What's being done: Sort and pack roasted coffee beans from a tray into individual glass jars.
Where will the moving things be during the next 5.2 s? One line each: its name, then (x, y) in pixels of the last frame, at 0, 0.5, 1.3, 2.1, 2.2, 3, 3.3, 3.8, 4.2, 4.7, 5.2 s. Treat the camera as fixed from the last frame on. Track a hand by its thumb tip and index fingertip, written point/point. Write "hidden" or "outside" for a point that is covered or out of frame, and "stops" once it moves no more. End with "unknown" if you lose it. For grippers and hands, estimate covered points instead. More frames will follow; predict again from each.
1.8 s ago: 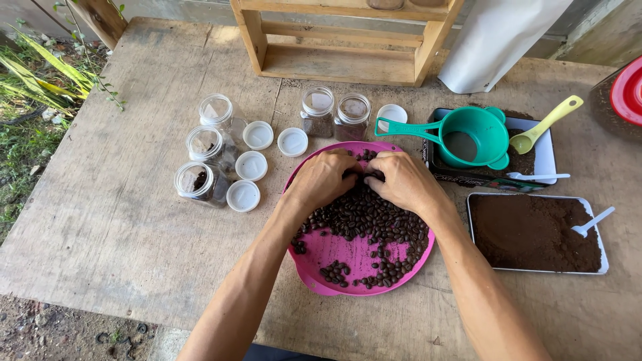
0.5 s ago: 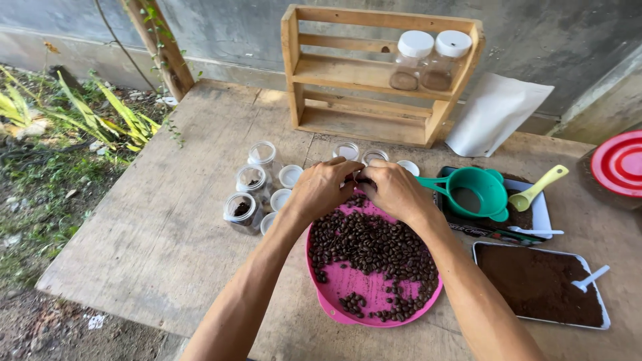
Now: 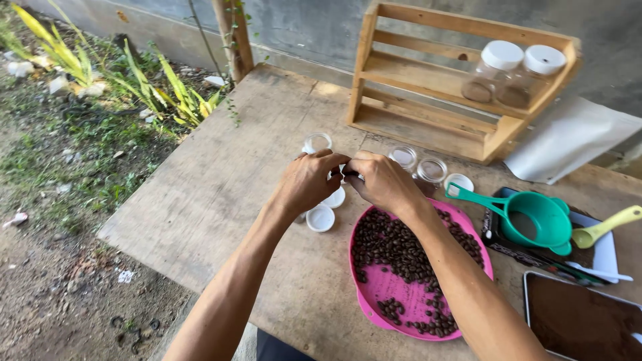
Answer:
handful of roasted coffee beans: (344, 173) (310, 163) (302, 162) hidden hidden hidden hidden hidden hidden hidden hidden
left hand: (338, 178)/(345, 165) (308, 169)/(313, 155) (300, 159)/(302, 146) (353, 177)/(344, 179) (373, 188)/(369, 180) (441, 223)/(442, 215) (429, 235)/(428, 231) (432, 248)/(433, 244) (431, 244)/(432, 240) (436, 249)/(436, 242) (430, 244)/(430, 239)
right hand: (347, 178)/(353, 178) (308, 166)/(314, 168) (296, 160)/(298, 160) (359, 190)/(359, 183) (380, 201)/(382, 190) (450, 233)/(449, 221) (441, 240)/(438, 231) (445, 255)/(441, 239) (447, 246)/(444, 241) (439, 254)/(440, 249) (444, 251)/(442, 247)

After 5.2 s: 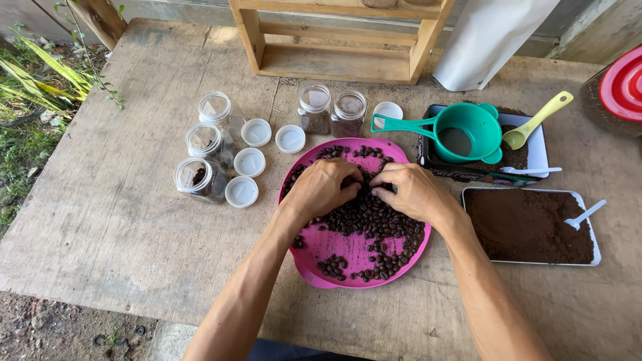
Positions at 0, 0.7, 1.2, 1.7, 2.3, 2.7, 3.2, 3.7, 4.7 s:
handful of roasted coffee beans: (366, 183) (371, 165) (345, 152) (249, 156) (174, 163) (170, 167) (168, 179) hidden hidden
left hand: (359, 188)/(358, 182) (363, 164)/(364, 160) (340, 154)/(338, 149) (248, 161)/(247, 157) (174, 166)/(172, 163) (169, 169)/(168, 166) (164, 168)/(163, 164) (169, 166)/(166, 166) (296, 167)/(298, 157)
right hand: (374, 191)/(372, 187) (381, 172)/(379, 165) (353, 158)/(352, 150) (258, 161)/(256, 154) (177, 167)/(178, 160) (166, 169)/(168, 162) (162, 173)/(163, 167) (174, 174)/(181, 166) (312, 174)/(309, 162)

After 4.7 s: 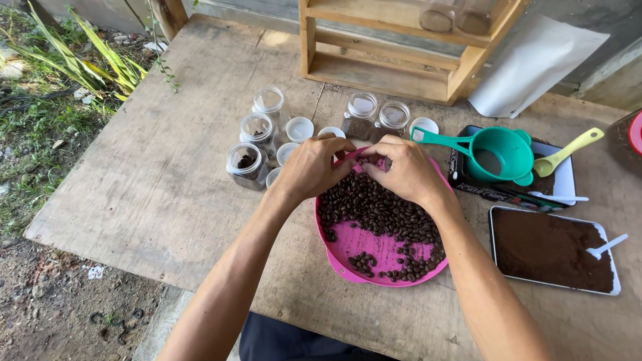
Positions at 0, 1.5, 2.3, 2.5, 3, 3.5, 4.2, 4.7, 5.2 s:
handful of roasted coffee beans: hidden (366, 187) (367, 183) (370, 171) (344, 151) (259, 150) (224, 163) hidden hidden
left hand: (351, 160)/(353, 152) (361, 195)/(360, 188) (360, 187)/(362, 185) (365, 175)/(368, 172) (340, 155)/(342, 151) (253, 157)/(256, 153) (223, 162)/(226, 151) (221, 143)/(213, 156) (287, 148)/(286, 126)
right hand: (365, 168)/(363, 157) (364, 193)/(366, 186) (370, 185)/(368, 181) (373, 176)/(373, 171) (350, 155)/(347, 148) (262, 151)/(261, 146) (223, 156)/(218, 147) (228, 156)/(237, 154) (300, 162)/(294, 134)

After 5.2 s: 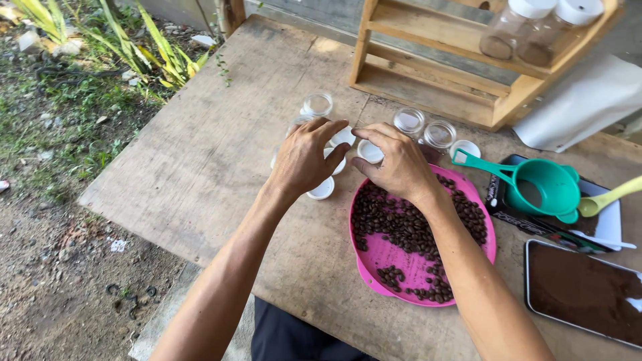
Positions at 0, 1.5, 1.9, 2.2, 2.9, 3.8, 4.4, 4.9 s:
handful of roasted coffee beans: hidden hidden (465, 206) (461, 204) (471, 191) (360, 156) (296, 151) (294, 162)
left hand: (344, 147)/(346, 125) (470, 194)/(471, 185) (461, 211)/(463, 203) (458, 210)/(458, 204) (468, 193)/(466, 188) (357, 157)/(352, 155) (293, 152)/(289, 149) (286, 152)/(280, 154)
right hand: (354, 162)/(353, 134) (478, 199)/(476, 192) (464, 218)/(466, 209) (463, 214)/(464, 210) (476, 194)/(475, 189) (361, 157)/(359, 151) (295, 147)/(293, 143) (293, 152)/(294, 150)

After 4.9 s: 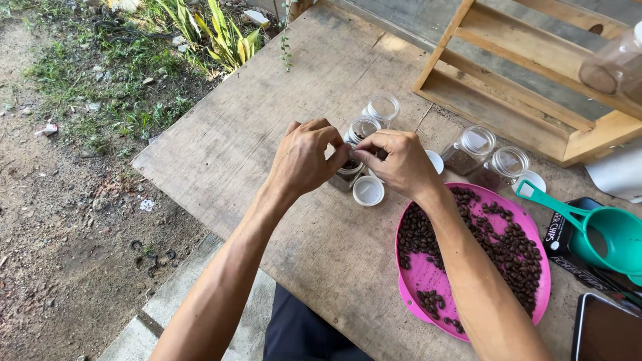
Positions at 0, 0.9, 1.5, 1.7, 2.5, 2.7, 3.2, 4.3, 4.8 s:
handful of roasted coffee beans: hidden hidden hidden (493, 223) (491, 224) (500, 217) (502, 192) (358, 141) (355, 143)
left hand: (345, 148)/(338, 150) (510, 188)/(504, 184) (501, 216)/(499, 207) (494, 231)/(494, 214) (478, 221)/(484, 220) (491, 213)/(499, 214) (499, 190)/(506, 189) (353, 144)/(355, 137) (356, 155)/(361, 134)
right hand: (353, 150)/(354, 148) (492, 199)/(500, 187) (500, 225)/(503, 210) (490, 238)/(492, 217) (498, 233)/(494, 227) (507, 228)/(503, 220) (504, 200)/(503, 192) (361, 144)/(358, 139) (358, 146)/(356, 141)

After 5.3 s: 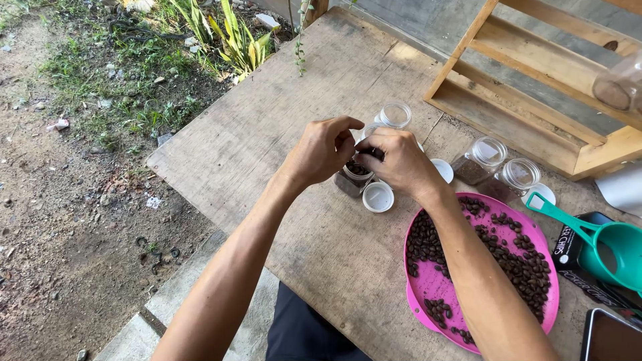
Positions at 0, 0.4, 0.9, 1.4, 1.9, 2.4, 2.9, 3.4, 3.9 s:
handful of roasted coffee beans: hidden hidden hidden hidden hidden (503, 238) (496, 236) (495, 234) (521, 216)
left hand: (350, 141)/(363, 129) (354, 143)/(365, 134) (385, 145)/(391, 136) (472, 181)/(479, 174) (532, 221)/(537, 213) (494, 240)/(497, 231) (490, 239)/(493, 234) (485, 235)/(488, 231) (512, 215)/(518, 211)
right hand: (356, 155)/(358, 151) (355, 156)/(360, 151) (388, 165)/(390, 151) (474, 198)/(479, 184) (531, 234)/(540, 220) (502, 248)/(506, 235) (490, 245)/(498, 243) (496, 244)/(500, 244) (524, 224)/(523, 220)

